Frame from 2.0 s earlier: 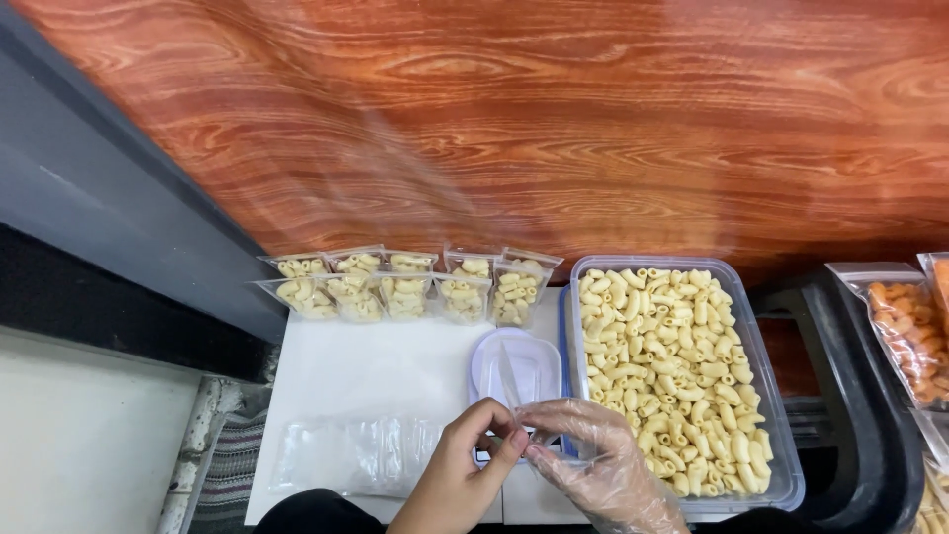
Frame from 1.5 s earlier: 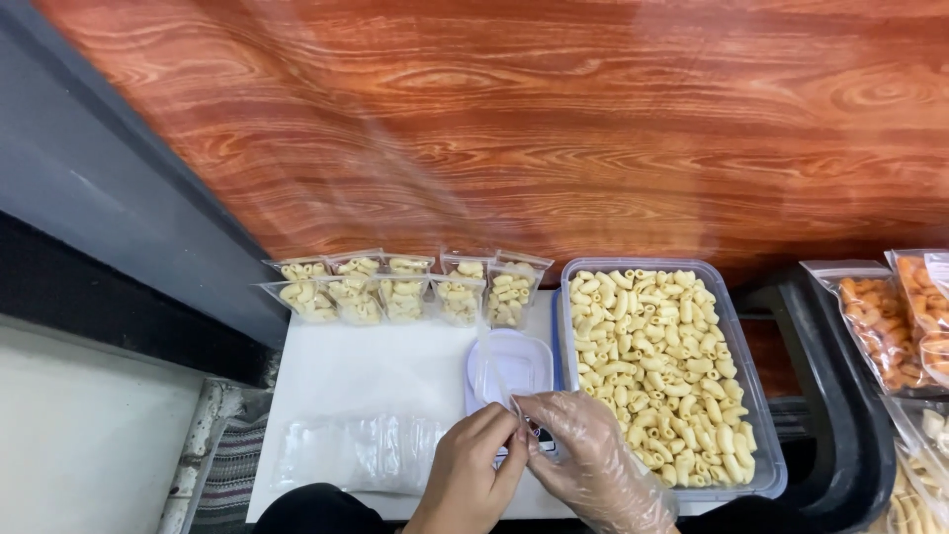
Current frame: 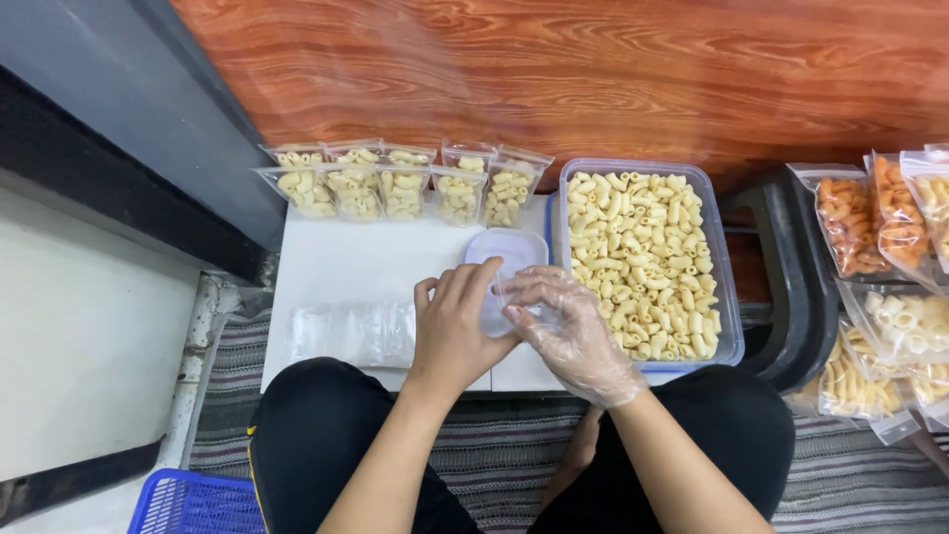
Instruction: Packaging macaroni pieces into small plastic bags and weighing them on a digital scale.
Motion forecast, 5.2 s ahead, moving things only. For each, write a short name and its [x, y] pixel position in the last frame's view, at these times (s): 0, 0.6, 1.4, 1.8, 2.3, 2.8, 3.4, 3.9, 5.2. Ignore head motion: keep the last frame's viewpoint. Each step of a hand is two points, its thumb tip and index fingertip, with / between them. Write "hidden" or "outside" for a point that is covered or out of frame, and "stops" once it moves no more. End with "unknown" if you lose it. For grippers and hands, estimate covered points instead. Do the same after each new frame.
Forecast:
small clear zip bag: [498, 309] [488, 316] [482, 322] [489, 323] [493, 336] [501, 332] [527, 340] [550, 319] [593, 287]
handful of macaroni pieces: hidden hidden hidden hidden hidden hidden [633, 281] [659, 272] [607, 278]
left hand: [522, 327]/[501, 259] [523, 318]/[504, 286] [518, 300]/[499, 281] [532, 306]/[491, 290] [537, 322]/[490, 307] [549, 336]/[512, 305] [569, 349]/[548, 324] [586, 346]/[565, 296] [608, 314]/[593, 249]
right hand: [507, 311]/[504, 314] [634, 261]/[628, 235] [586, 309]/[595, 273] [587, 312]/[583, 280] [582, 285]/[584, 277] [601, 257]/[608, 266] [610, 254]/[615, 255] [662, 239]/[642, 253] [631, 243]/[617, 250]

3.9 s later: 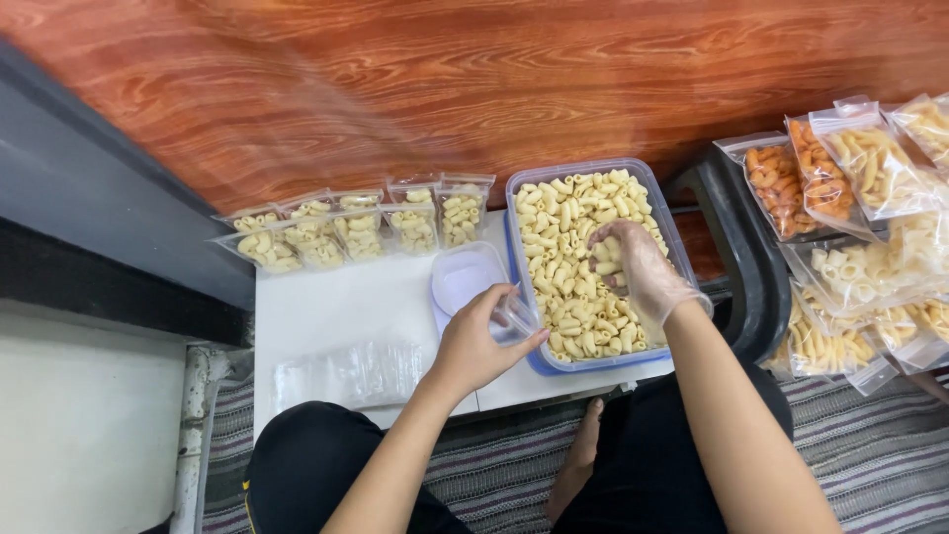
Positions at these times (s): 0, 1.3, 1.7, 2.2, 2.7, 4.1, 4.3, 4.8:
small clear zip bag: [509, 319] [548, 282] [549, 283] [552, 284] [552, 284] [531, 262] [538, 279] [526, 247]
handful of macaroni pieces: [605, 257] [554, 271] [551, 277] [551, 286] [551, 286] [529, 264] [523, 260] [506, 250]
left hand: [545, 338]/[520, 295] [566, 304]/[542, 246] [564, 307]/[545, 247] [568, 308]/[547, 249] [571, 306]/[546, 248] [558, 282]/[524, 231] [556, 298]/[549, 247] [491, 241]/[462, 228]
right hand: [601, 226]/[587, 242] [569, 235]/[559, 243] [560, 245]/[557, 268] [558, 242]/[569, 247] [569, 229]/[552, 264] [573, 248]/[550, 254] [543, 285]/[532, 296] [570, 256]/[549, 259]

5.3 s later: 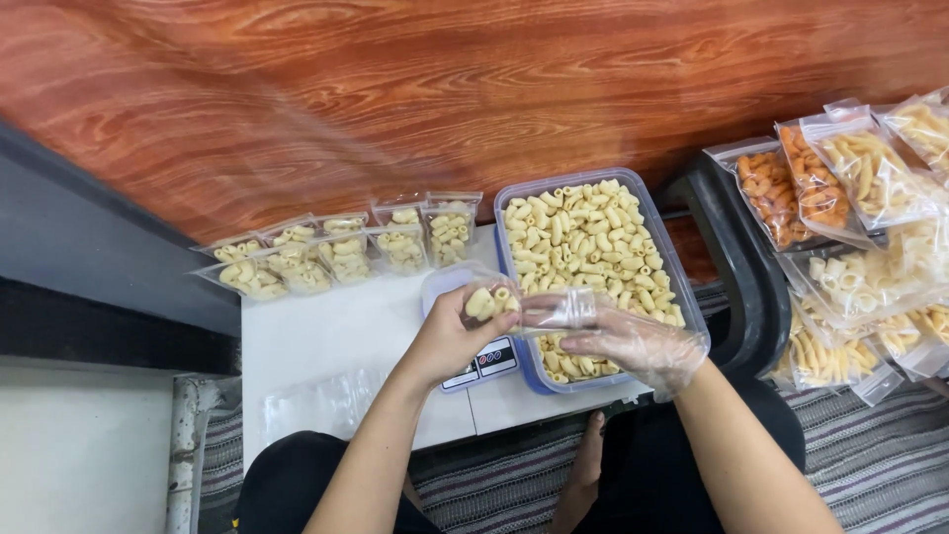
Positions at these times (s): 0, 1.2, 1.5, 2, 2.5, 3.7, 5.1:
small clear zip bag: [526, 306] [523, 308] [521, 288] [517, 298] [517, 287] [503, 354] [470, 280]
handful of macaroni pieces: [491, 303] [489, 311] [480, 294] [474, 300] [476, 292] [487, 384] [468, 296]
left hand: [514, 315]/[505, 291] [533, 323]/[528, 288] [529, 302]/[519, 281] [520, 304]/[517, 282] [512, 296]/[506, 291] [515, 312]/[534, 314] [508, 300]/[464, 244]
right hand: [565, 347]/[526, 325] [546, 352]/[535, 316] [569, 300]/[550, 282] [568, 338]/[554, 315] [544, 294]/[522, 268] [537, 307]/[525, 312] [553, 312]/[542, 298]

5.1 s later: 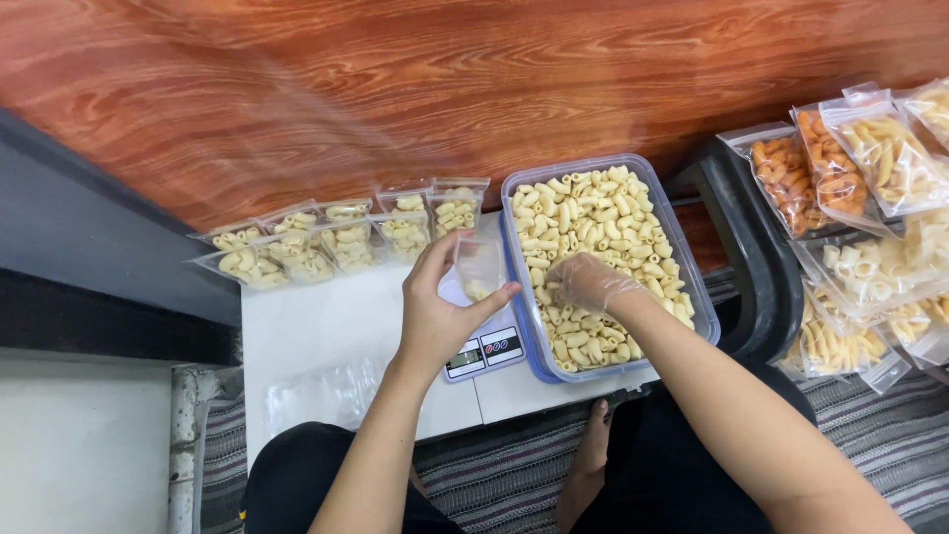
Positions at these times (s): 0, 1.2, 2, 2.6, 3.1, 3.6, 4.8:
small clear zip bag: [479, 270] [536, 282] [536, 284] [533, 283] [533, 284] [537, 285] [529, 260]
handful of macaroni pieces: [477, 286] hidden [518, 300] [518, 299] [516, 299] [520, 303] [492, 268]
handful of macaroni pieces: [558, 283] [562, 261] [558, 255] [551, 254] [539, 276] [541, 285] [545, 256]
left hand: [518, 290]/[473, 233] [551, 312]/[518, 259] [557, 311]/[523, 255] [558, 307]/[523, 251] [557, 309]/[524, 251] [559, 310]/[526, 253] [524, 268]/[517, 247]
right hand: [557, 303]/[546, 288] [563, 260]/[560, 256] [565, 258]/[558, 248] [548, 265]/[546, 244] [564, 269]/[536, 276] [570, 264]/[545, 299] [595, 251]/[565, 256]

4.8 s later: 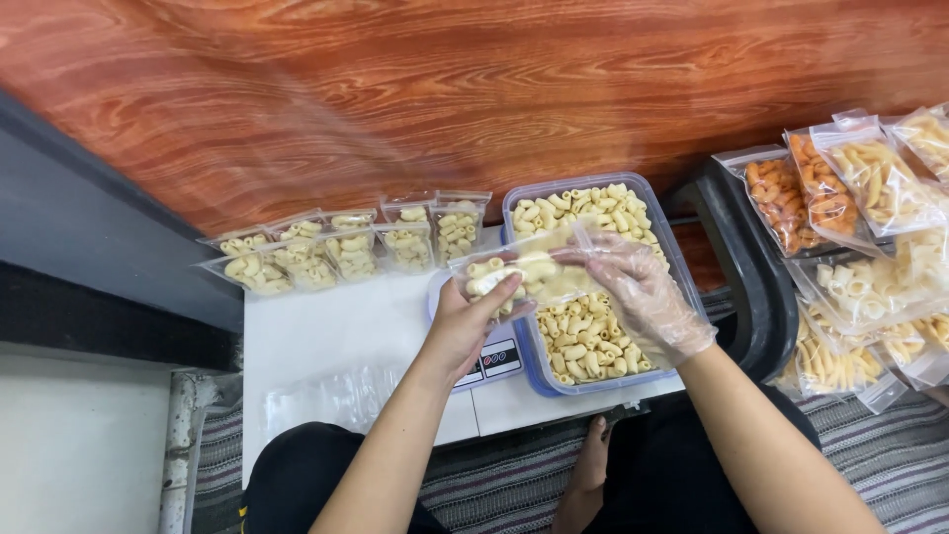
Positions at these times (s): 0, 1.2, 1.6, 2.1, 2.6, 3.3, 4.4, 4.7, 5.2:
small clear zip bag: [522, 273] [513, 287] [516, 289] [511, 277] [507, 286] [519, 291] [513, 286] stops
handful of macaroni pieces: [486, 280] [469, 288] [473, 292] [464, 283] [462, 292] [473, 299] [467, 289] stops
handful of macaroni pieces: [537, 270] [509, 287] [514, 298] [506, 273] [504, 288] [522, 299] [517, 285] [520, 284] [525, 277]
left hand: [517, 281]/[511, 261] [512, 282]/[503, 263] [518, 287]/[516, 260] [502, 288]/[492, 261] [515, 307]/[502, 280] [521, 328]/[512, 274] [516, 305]/[503, 286] [517, 303]/[504, 285] [521, 298]/[511, 286]
right hand: [584, 265]/[556, 269] [595, 259]/[546, 290] [577, 274]/[539, 298] [589, 281]/[537, 268] [590, 290]/[531, 282] [566, 300]/[555, 303] [578, 292]/[548, 297] [564, 300]/[542, 305] [570, 295]/[548, 292]

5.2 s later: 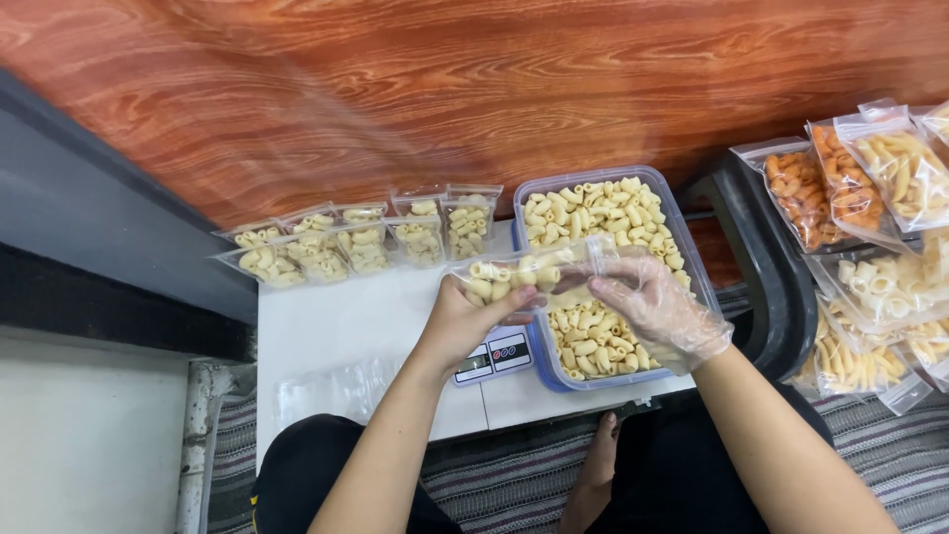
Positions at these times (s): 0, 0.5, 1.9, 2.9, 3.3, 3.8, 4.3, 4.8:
handful of macaroni pieces: [535, 271] [530, 276] [523, 282] [536, 280] [540, 276] [535, 274] [512, 270] [519, 278]
left hand: [532, 293]/[521, 280] [524, 290]/[512, 290] [529, 299]/[515, 278] [512, 319]/[501, 297] [511, 302]/[502, 298] [520, 304]/[501, 280] [520, 297]/[501, 274] [527, 304]/[512, 281]
right hand: [582, 290]/[560, 287] [585, 298]/[551, 288] [637, 303]/[543, 297] [577, 313]/[553, 295] [561, 310]/[535, 298] [561, 298]/[542, 296] [613, 259]/[587, 263] [584, 296]/[554, 288]

